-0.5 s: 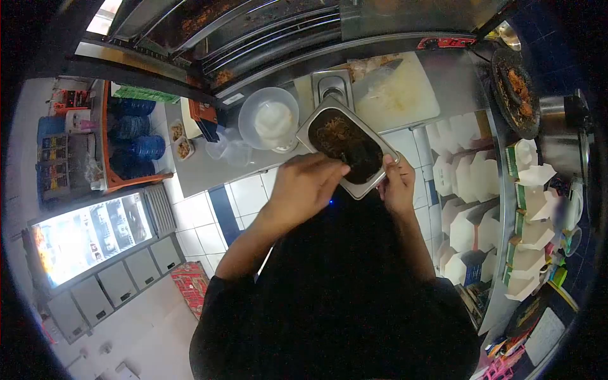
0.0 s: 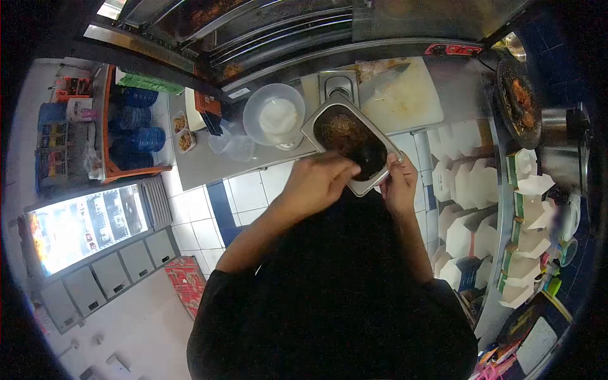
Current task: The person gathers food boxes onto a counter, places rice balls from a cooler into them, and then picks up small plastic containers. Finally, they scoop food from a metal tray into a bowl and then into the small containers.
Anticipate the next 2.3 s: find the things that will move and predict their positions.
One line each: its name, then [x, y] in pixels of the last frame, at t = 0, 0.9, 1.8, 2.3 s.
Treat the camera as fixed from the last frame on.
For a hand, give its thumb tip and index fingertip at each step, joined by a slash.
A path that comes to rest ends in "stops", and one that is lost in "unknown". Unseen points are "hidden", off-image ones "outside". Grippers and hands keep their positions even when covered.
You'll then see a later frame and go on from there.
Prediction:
metal food tray: [350, 144] [341, 147] [321, 124] [308, 112]
black serving spoon: hidden [341, 168] [289, 130] [253, 111]
left hand: [351, 164]/[347, 161] [341, 164]/[335, 166] [266, 127]/[271, 137] [233, 115]/[237, 122]
right hand: [391, 151]/[382, 155] [382, 154]/[371, 153] [363, 127]/[355, 131] [351, 113]/[341, 115]

